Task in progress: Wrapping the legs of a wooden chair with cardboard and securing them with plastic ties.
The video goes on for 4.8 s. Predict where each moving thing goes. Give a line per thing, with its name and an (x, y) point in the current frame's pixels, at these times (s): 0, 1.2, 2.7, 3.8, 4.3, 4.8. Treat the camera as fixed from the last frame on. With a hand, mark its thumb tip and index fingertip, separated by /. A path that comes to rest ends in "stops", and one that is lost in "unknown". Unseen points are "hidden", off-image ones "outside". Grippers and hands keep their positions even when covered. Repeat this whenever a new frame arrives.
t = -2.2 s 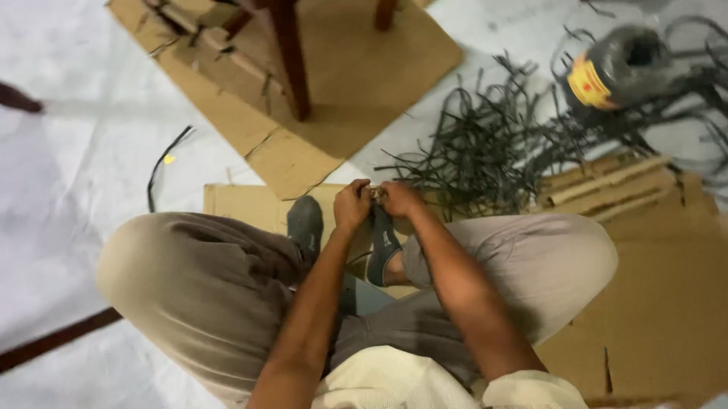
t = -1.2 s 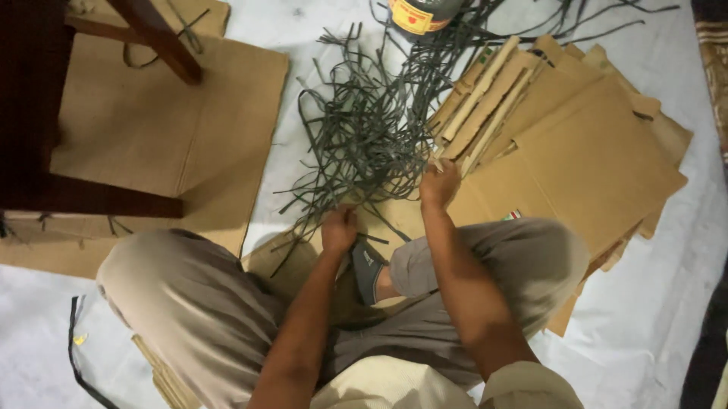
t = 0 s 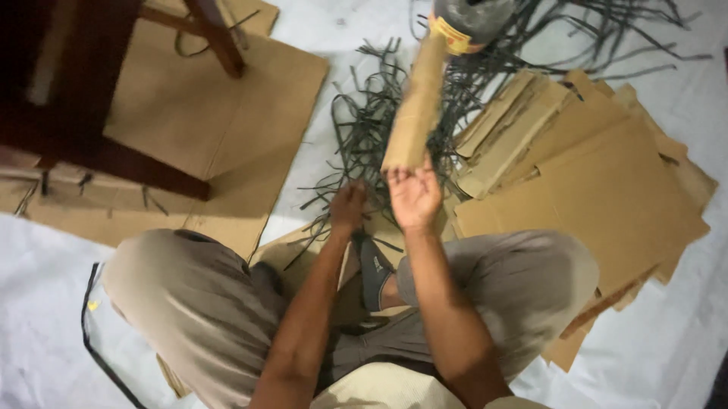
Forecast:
folded cardboard strip: (416, 105) (172, 164) (95, 148) (79, 165) (92, 165) (98, 172)
left hand: (361, 184)/(365, 189) (237, 182)/(203, 169) (172, 168)/(116, 163) (157, 160)/(128, 148) (161, 158)/(137, 139) (162, 160)/(130, 144)
right hand: (421, 171)/(422, 147) (244, 179)/(239, 163) (174, 155)/(158, 114) (135, 182)/(118, 142) (129, 181)/(119, 144) (124, 196)/(113, 152)

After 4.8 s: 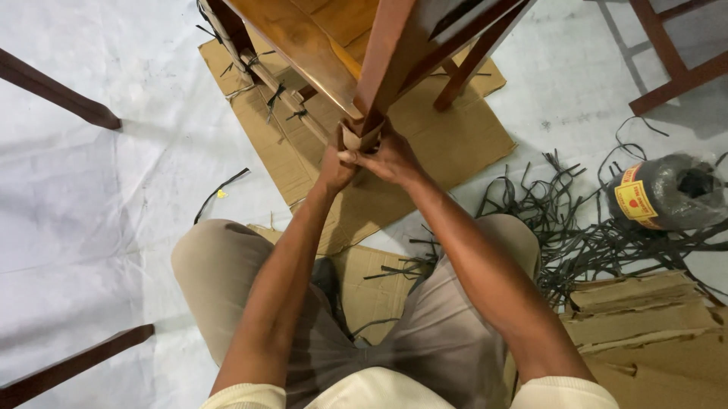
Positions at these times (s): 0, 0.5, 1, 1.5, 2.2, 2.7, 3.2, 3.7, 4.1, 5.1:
folded cardboard strip: (359, 140) (355, 173) (380, 153) stops
black plastic tie: hidden hidden hidden (495, 96) (494, 99) (481, 137) (434, 171) (397, 217) (393, 218) (423, 211)
black plastic tie: hidden hidden (433, 94) (433, 94) (466, 126) (471, 125) (417, 161) (406, 163) stops
left hand: (369, 145)/(357, 117) (363, 203)/(324, 177) (403, 244)/(394, 221) (411, 246)/(413, 202) (417, 243)/(420, 205) (418, 241)/(421, 206) (398, 219)/(395, 208) (389, 202)/(391, 213) (379, 180)/(382, 185) (396, 160)/(349, 135)
right hand: (342, 158)/(353, 120) (368, 186)/(390, 139) (451, 203)/(458, 184) (489, 185)/(500, 176) (460, 136)/(464, 114) (458, 166)/(465, 146) (425, 220)/(421, 206) (393, 230)/(393, 227) (399, 228)/(403, 230) (425, 182)/(426, 188)

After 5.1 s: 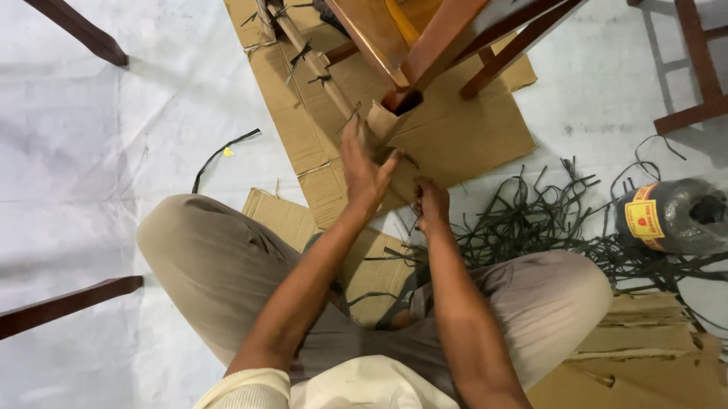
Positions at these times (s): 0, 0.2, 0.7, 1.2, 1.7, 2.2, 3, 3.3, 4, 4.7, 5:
black plastic tie: (414, 204) (416, 199) (436, 122) (408, 123) (402, 126) (395, 128) (365, 112) (356, 109) (359, 117) (375, 127) (369, 133)
left hand: (396, 149)/(354, 117) (414, 128)/(367, 82) (407, 136)/(399, 99) (404, 139)/(392, 101) (394, 137)/(389, 99) (389, 143)/(367, 108) (375, 111)/(376, 126) (370, 107)/(376, 111) (372, 122)/(377, 119) (376, 128)/(372, 118) (375, 129)/(370, 133)
right hand: (418, 177)/(418, 182) (417, 174)/(417, 180) (440, 124)/(439, 131) (392, 141)/(405, 114) (372, 135)/(383, 106) (377, 135)/(385, 113) (382, 133)/(385, 109) (381, 132)/(385, 111) (378, 126)/(393, 102) (387, 142)/(385, 138) (380, 152)/(382, 149)

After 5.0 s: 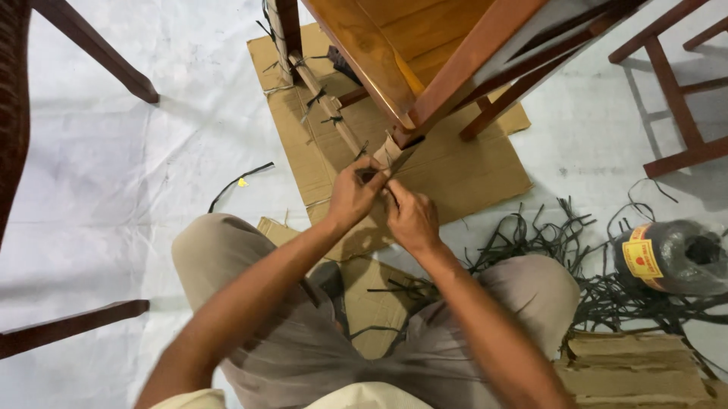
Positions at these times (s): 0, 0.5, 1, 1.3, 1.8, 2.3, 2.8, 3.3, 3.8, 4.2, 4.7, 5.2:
black plastic tie: (380, 175) (375, 180) (381, 178) (388, 174) (387, 175) (385, 173) (389, 170) (390, 170) (385, 173) (392, 167) stops
left hand: (384, 170)/(379, 172) (383, 181)/(381, 185) (389, 184)/(386, 184) (390, 193)/(385, 188) (381, 190)/(375, 189) (381, 181)/(379, 178) (383, 172)/(387, 174) (384, 175)/(386, 178) (381, 180)/(382, 171) (380, 174)/(373, 170) (373, 160)/(372, 161) (373, 170)/(373, 169)
right hand: (389, 191)/(390, 188) (388, 203)/(383, 198) (392, 169)/(398, 175) (389, 177)/(391, 182) (395, 184)/(394, 180) (391, 185)/(391, 178) (391, 181)/(393, 178) (394, 178)/(398, 176) (395, 181)/(394, 174) (405, 172)/(408, 166) (400, 168)/(403, 164) (407, 166)/(413, 166)

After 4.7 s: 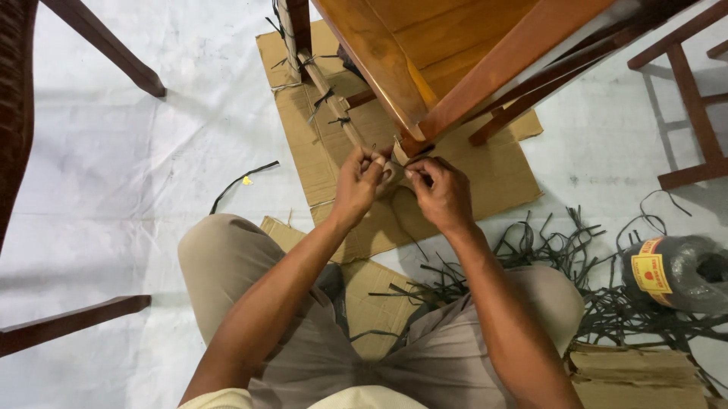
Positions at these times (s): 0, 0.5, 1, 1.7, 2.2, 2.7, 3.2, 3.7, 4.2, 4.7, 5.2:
left hand: (381, 162)/(380, 163) (381, 172)/(382, 172) (390, 175)/(388, 171) (397, 195)/(399, 184) (395, 173)/(394, 167) (393, 178)/(398, 163) (393, 176)/(395, 166) (393, 175)/(395, 166) (394, 174)/(393, 166) (390, 167)/(387, 161) (393, 170)/(392, 169)
right hand: (409, 172)/(412, 168) (416, 170)/(421, 170) (418, 167)/(423, 168) (408, 175)/(402, 167) (407, 177)/(406, 169) (410, 178)/(409, 170) (409, 174)/(412, 168) (409, 174)/(408, 166) (407, 178)/(408, 168) (403, 177)/(398, 174) (403, 177)/(398, 174)

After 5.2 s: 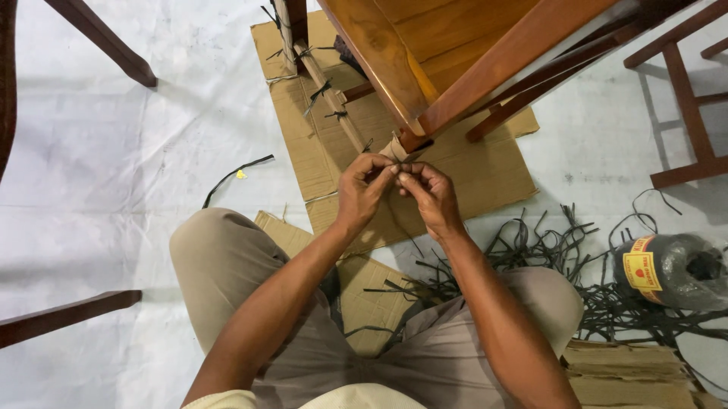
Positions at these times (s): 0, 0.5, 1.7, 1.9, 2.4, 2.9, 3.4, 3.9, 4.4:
black plastic tie: (391, 193) (391, 193) (391, 193) (391, 193) (414, 179) (418, 189) (407, 222) (441, 217) (430, 173)
left hand: (393, 168)/(391, 166) (387, 156)/(386, 159) (401, 167)/(385, 164) (395, 174)/(385, 171) (386, 214)/(378, 212) (385, 215)/(378, 210) (388, 205)/(387, 209) (383, 200)/(373, 189) (377, 154)/(376, 132)
right hand: (403, 175)/(397, 171) (406, 174)/(408, 173) (405, 198)/(406, 190) (416, 205)/(416, 198) (405, 238)/(408, 227) (397, 224)/(394, 217) (402, 196)/(397, 198) (458, 166)/(457, 161) (445, 148)/(438, 141)

